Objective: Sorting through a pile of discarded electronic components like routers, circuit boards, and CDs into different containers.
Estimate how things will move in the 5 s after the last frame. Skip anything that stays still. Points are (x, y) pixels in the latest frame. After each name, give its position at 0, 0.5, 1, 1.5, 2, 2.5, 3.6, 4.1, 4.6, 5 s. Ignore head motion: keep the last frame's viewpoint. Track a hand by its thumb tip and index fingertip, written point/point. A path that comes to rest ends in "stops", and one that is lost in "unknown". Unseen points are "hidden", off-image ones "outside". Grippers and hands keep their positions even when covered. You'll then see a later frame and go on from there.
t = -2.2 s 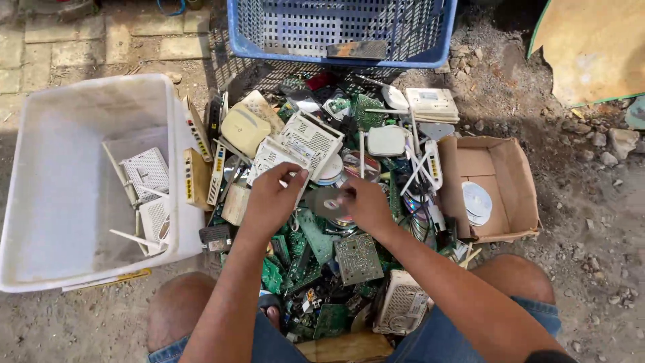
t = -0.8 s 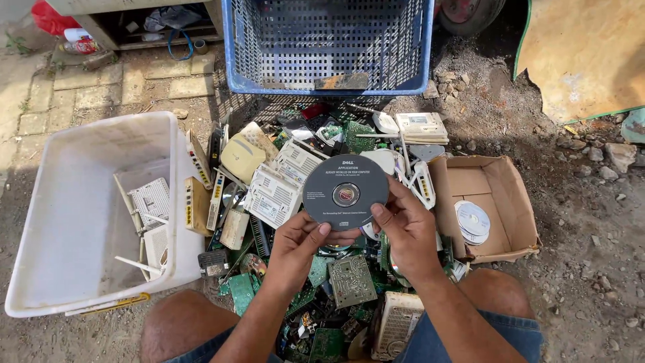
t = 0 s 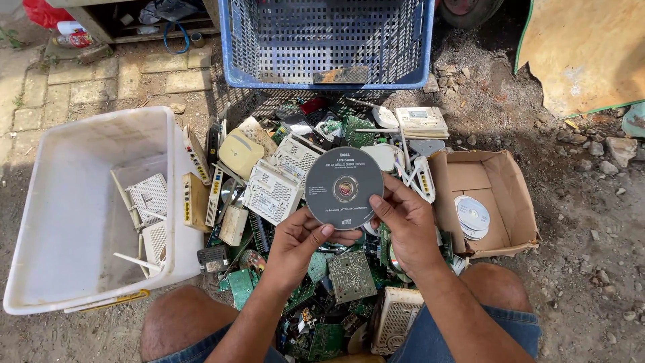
dark grey Dell disc: (345, 189) (341, 192) (346, 186) (445, 173) (495, 213) (465, 217) stops
left hand: (331, 226)/(339, 217) (329, 221)/(338, 211) (329, 220)/(338, 215) (312, 213)/(322, 211) (278, 238)/(283, 233) (283, 259)/(289, 248) (257, 184)/(268, 176) (256, 182)/(269, 175) (287, 191)/(276, 184) (298, 205)/(294, 174)
right hand: (375, 198)/(375, 171) (372, 202)/(376, 173) (376, 198)/(377, 174) (482, 189)/(488, 164) (512, 226)/(519, 216) (479, 224)/(483, 220) (325, 252)/(326, 231) (327, 233)/(322, 226) (340, 211)/(333, 215) (367, 218)/(379, 182)

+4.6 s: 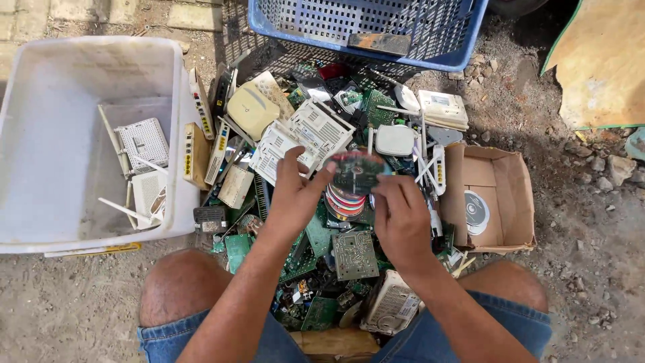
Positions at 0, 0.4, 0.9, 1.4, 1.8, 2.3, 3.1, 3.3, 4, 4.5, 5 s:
Game of Thrones DVD: (357, 171) (388, 181) (416, 187) (408, 184) (408, 183) (401, 178) (387, 181) (389, 178) (527, 208) (485, 215) (472, 206)
left hand: (329, 165)/(311, 154) (347, 184)/(349, 149) (377, 205)/(379, 164) (355, 191)/(377, 176) (355, 190)/(375, 179) (357, 182)/(371, 169) (347, 184)/(354, 177) (345, 181)/(355, 172) (328, 207)/(335, 213) (285, 254)/(288, 257) (306, 242)/(307, 244)
right hand: (378, 195)/(371, 198) (418, 209)/(439, 172) (434, 186)/(441, 161) (429, 201)/(447, 161) (429, 198)/(449, 160) (422, 193)/(430, 159) (406, 195)/(392, 185) (410, 196)/(396, 192) (525, 224)/(520, 218) (481, 231)/(485, 226) (474, 214)/(484, 218)

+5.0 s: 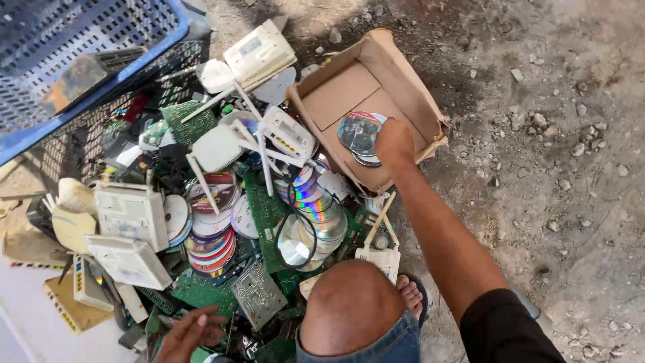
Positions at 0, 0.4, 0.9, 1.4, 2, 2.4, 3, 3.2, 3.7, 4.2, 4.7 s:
Game of Thrones DVD: (360, 132) (344, 145) (314, 170) stops
black and orange music disc: hidden hidden hidden (164, 282) outside (61, 321) (34, 322) (32, 323) (22, 331) outside (22, 322)
left hand: (203, 318)/(216, 309) (86, 318)/(103, 294) outside (0, 360)/(15, 338) outside outside/(9, 336) outside outside outside outside outside
right hand: (375, 133)/(388, 129) (250, 136)/(254, 113) (218, 282)/(199, 257) (191, 268)/(180, 260) (93, 329)/(86, 347) (107, 294)/(101, 263) (98, 320)/(86, 300) (100, 324)/(90, 315) (90, 335)/(85, 335) outside/(79, 344) (88, 322)/(88, 310)

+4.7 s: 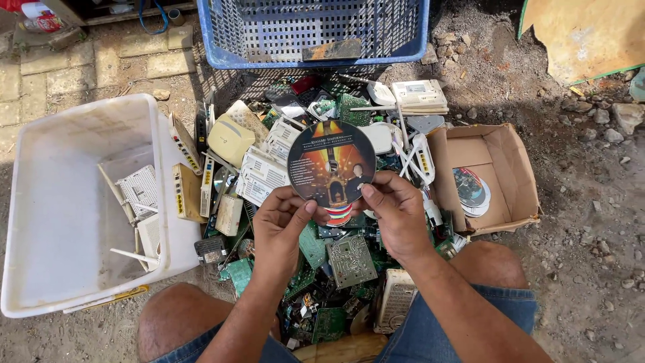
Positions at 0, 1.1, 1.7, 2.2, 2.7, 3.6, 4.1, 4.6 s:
black and orange music disc: (332, 165) (488, 185) (464, 186) stops
light blue Nusantara travel disc: hidden hidden hidden hidden hidden (302, 190) (329, 169) (326, 182)
left hand: (311, 203)/(308, 196) (285, 235)/(285, 231) (287, 238)/(287, 231) (295, 185)/(299, 178) (245, 173)/(252, 168) (274, 184)/(280, 163) (301, 202)/(285, 158) (295, 193)/(294, 163)
right hand: (368, 188)/(363, 183) (500, 202)/(498, 199) (473, 204)/(475, 197) (390, 168)/(387, 158) (321, 232)/(316, 218) (343, 192)/(338, 198) (345, 194)/(352, 177) (349, 190)/(346, 185)

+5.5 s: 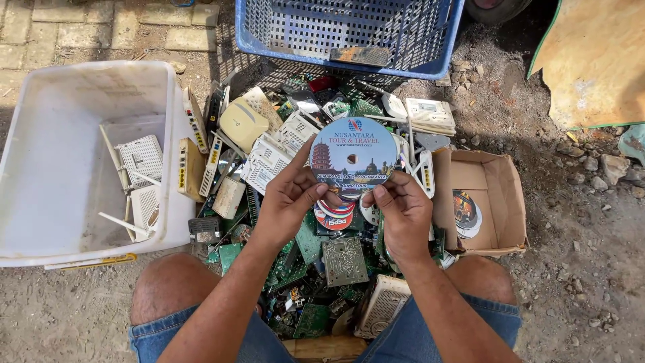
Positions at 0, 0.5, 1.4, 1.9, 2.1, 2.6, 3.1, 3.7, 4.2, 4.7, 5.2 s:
light blue Nusantara travel disc: (353, 158) (352, 158) (342, 191) (349, 157) (350, 158) (427, 139) (540, 206) (474, 216) (483, 209) (466, 215) (466, 215)
left hand: (324, 187)/(313, 141) (323, 187)/(313, 142) (318, 181)/(321, 171) (324, 184)/(318, 182) (326, 187)/(321, 182) (310, 180)/(318, 184) (274, 202)/(280, 204) (271, 221)/(273, 220) (303, 211)/(306, 210) (295, 163)/(305, 159) (261, 150)/(272, 148)
right hand: (378, 187)/(381, 178) (377, 187)/(375, 179) (371, 187)/(368, 183) (375, 184)/(372, 179) (376, 185)/(374, 177) (453, 181)/(450, 177) (548, 239)/(549, 233) (482, 230)/(482, 226) (489, 205)/(494, 205) (388, 176)/(388, 161) (331, 226)/(324, 212)

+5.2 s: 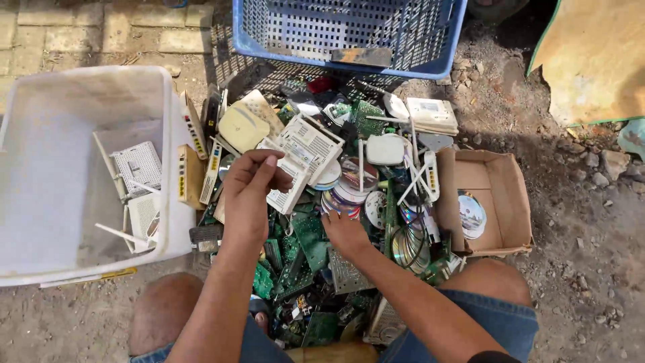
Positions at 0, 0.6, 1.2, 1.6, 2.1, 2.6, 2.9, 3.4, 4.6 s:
red and blue Pepsi Man disc: (341, 209) (343, 196) (357, 172) (358, 167) (358, 168) (362, 167) (363, 195) (358, 165) (353, 162)
left hand: (269, 158)/(280, 155) (321, 188)/(316, 173) (343, 196)/(340, 176) (343, 194)/(340, 160) (348, 200)/(337, 154) (347, 200)/(353, 183) (352, 198)/(362, 192) (354, 201)/(358, 195) (350, 199)/(350, 190)
right hand: (337, 230)/(329, 216) (380, 194)/(371, 199) (384, 200)/(383, 183) (384, 198)/(382, 191) (383, 199)/(384, 191) (389, 194)/(392, 181) (391, 192)/(391, 185) (388, 194)/(388, 190) (387, 194)/(383, 188)

